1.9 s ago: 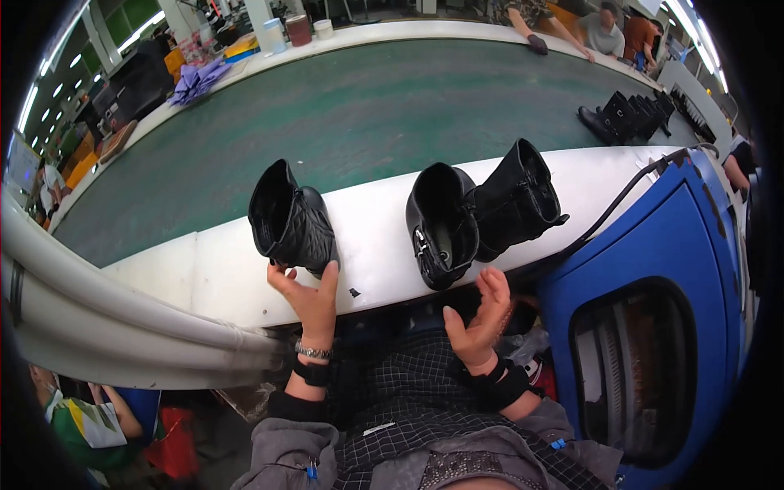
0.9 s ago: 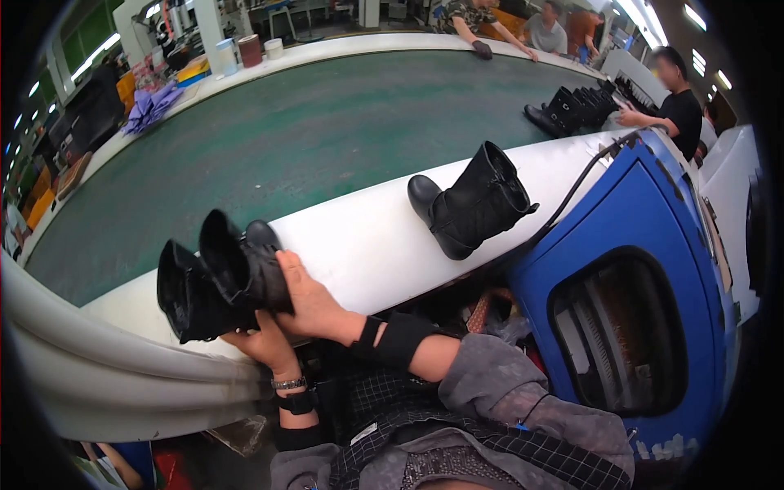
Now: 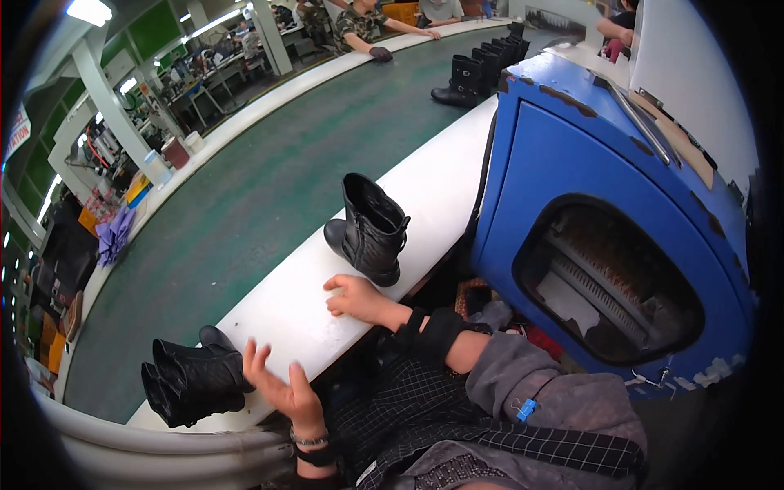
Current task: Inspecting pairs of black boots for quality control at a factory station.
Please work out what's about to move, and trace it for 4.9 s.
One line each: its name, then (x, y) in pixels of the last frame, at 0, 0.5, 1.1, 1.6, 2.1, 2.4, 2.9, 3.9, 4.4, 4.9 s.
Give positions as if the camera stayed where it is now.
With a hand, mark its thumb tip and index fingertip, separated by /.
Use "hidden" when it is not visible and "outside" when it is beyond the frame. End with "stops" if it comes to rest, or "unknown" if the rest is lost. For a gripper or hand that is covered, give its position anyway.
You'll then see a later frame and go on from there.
left hand: (291, 367)/(264, 347) (293, 249)/(294, 244) (300, 254)/(301, 253) (301, 255)/(303, 253) (304, 254)/(307, 252) (310, 253)/(312, 250) (308, 370)/(297, 361) outside outside outside
right hand: (328, 305)/(324, 290) (328, 293)/(329, 262) (322, 293)/(320, 280) (319, 289)/(319, 288) (319, 288)/(321, 290) (323, 286)/(322, 288) (320, 287)/(320, 290) (323, 290)/(326, 292) stops

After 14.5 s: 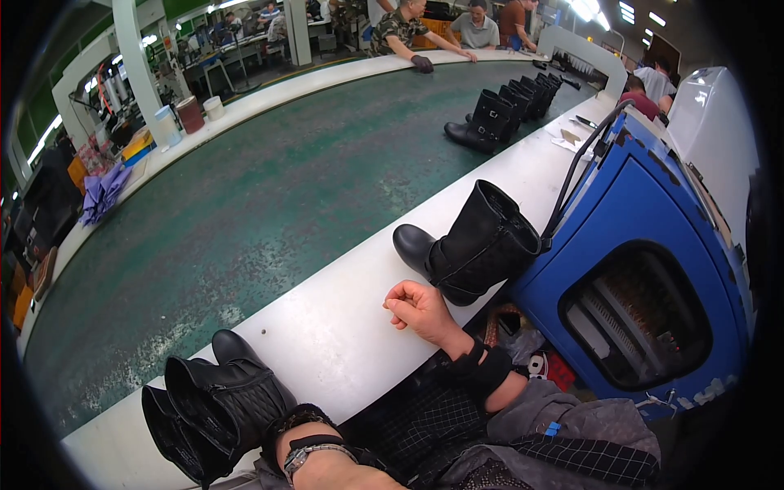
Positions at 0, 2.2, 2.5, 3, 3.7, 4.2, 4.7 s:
right hand: (389, 303)/(388, 304) (389, 302)/(387, 304) (389, 303)/(387, 305) (389, 304)/(387, 305) (398, 296)/(396, 298) (397, 289)/(397, 293) (396, 285)/(396, 288)

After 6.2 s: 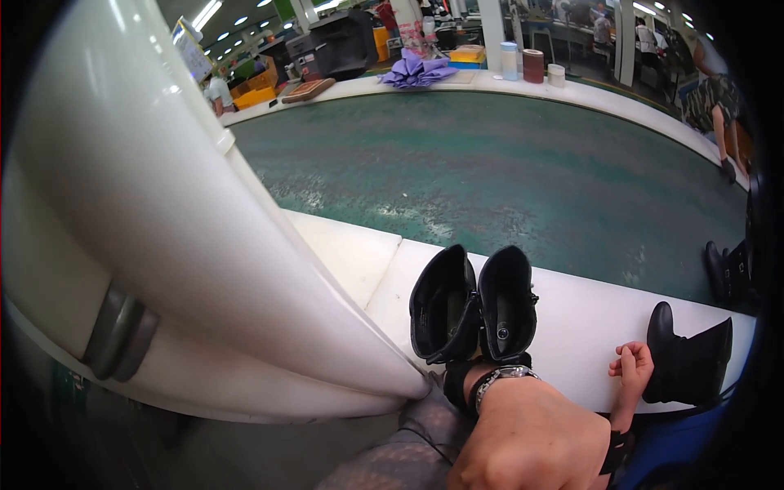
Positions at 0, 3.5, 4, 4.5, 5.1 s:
left hand: outside outside outside outside outside/(572, 489)

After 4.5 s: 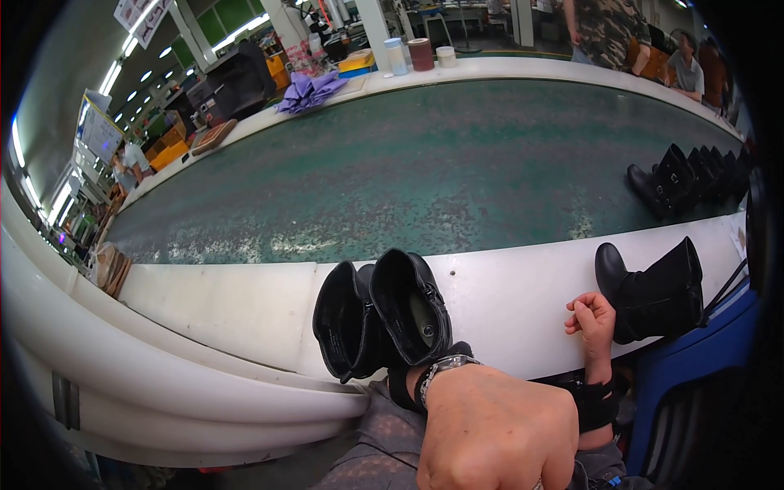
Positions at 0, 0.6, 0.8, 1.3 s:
left hand: outside outside/(514, 487) outside outside

